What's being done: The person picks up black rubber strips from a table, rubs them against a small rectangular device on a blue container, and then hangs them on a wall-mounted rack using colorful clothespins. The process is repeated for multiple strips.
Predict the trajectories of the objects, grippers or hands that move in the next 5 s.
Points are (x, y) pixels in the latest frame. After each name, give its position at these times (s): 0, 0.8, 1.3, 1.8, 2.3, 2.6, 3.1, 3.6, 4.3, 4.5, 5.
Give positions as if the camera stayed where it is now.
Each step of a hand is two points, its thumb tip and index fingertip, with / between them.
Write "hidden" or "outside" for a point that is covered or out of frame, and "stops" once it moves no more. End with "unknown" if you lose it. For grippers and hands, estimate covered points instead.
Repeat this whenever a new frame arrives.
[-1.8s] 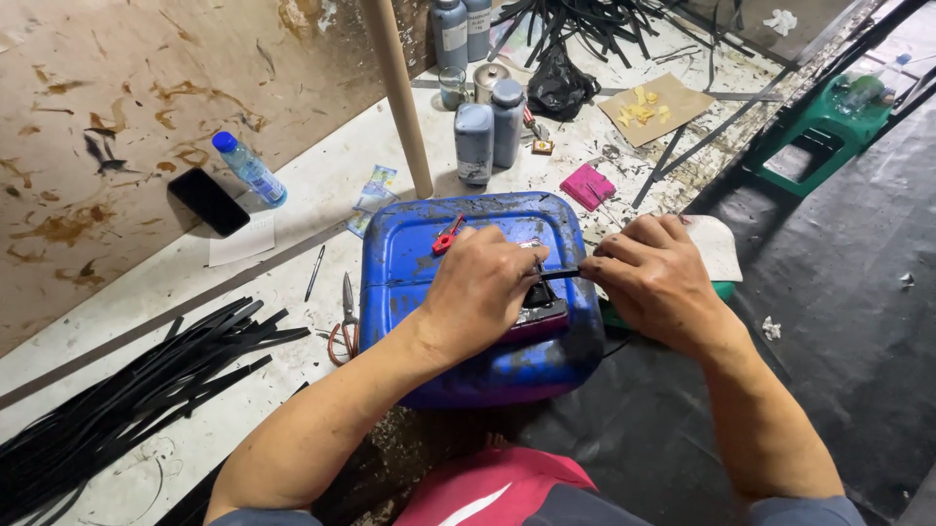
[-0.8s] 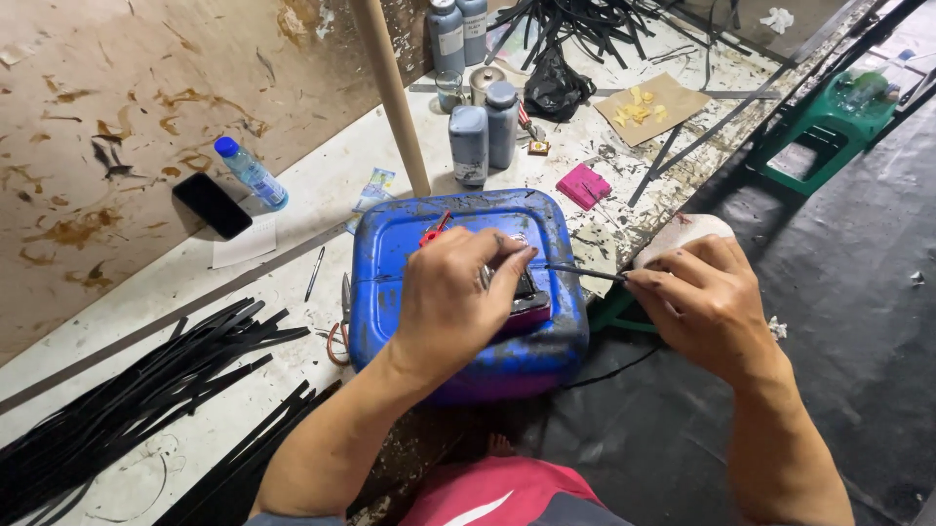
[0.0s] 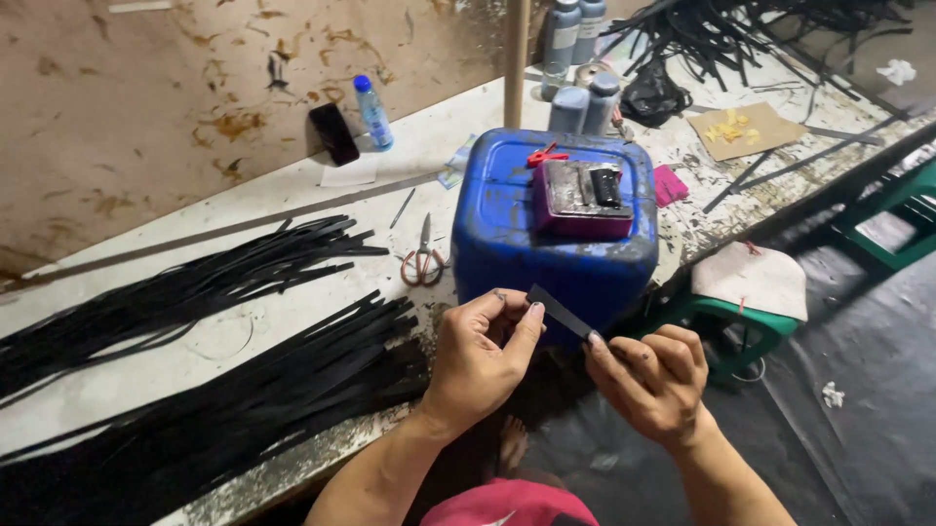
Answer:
black rubber strip: (573, 323) (390, 457) outside outside outside outside outside outside outside hidden hidden
left hand: (540, 307)/(538, 321) (341, 476)/(349, 479) outside outside outside outside outside outside outside outside outside
right hand: (587, 344)/(589, 341) (412, 457)/(424, 462) outside outside outside outside outside outside outside outside unknown

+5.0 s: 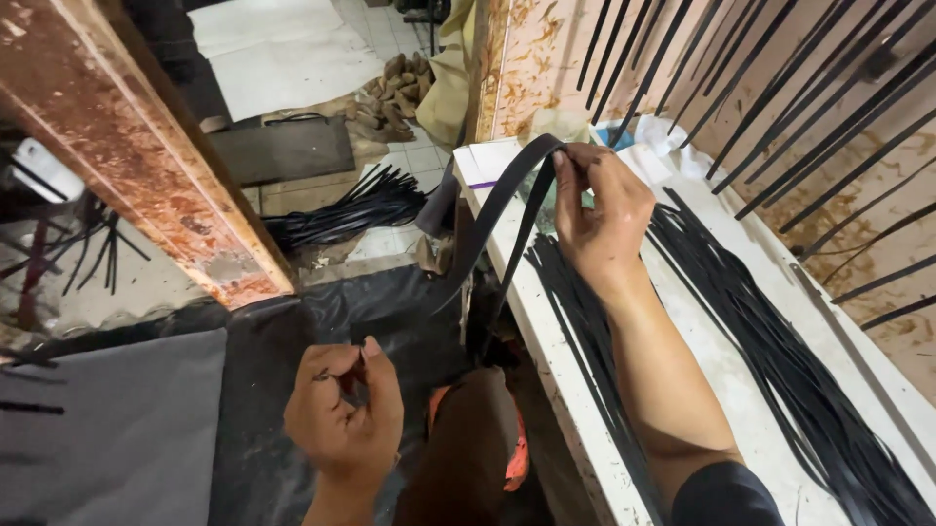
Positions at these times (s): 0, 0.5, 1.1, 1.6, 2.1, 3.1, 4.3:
black rubber strip: (541, 148) (522, 112) outside hidden hidden hidden hidden
left hand: (371, 347)/(364, 374) (374, 275)/(371, 294) outside unknown
right hand: (561, 156)/(565, 165) (538, 125)/(538, 135) outside outside outside unknown

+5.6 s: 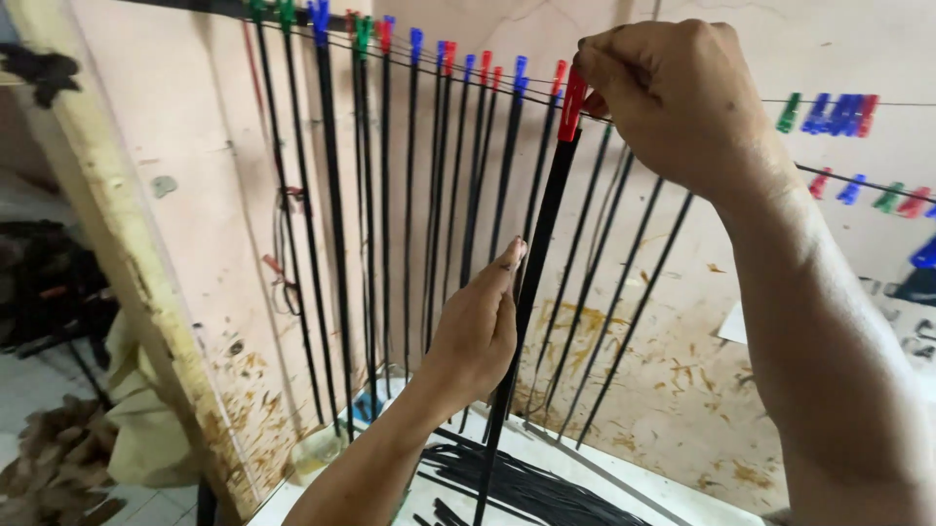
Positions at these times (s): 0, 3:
black rubber strip: (522, 321) (112, 184)
left hand: (509, 290)/(519, 243) (170, 241)/(151, 204)
right hand: (585, 56)/(623, 106) (107, 41)/(107, 34)

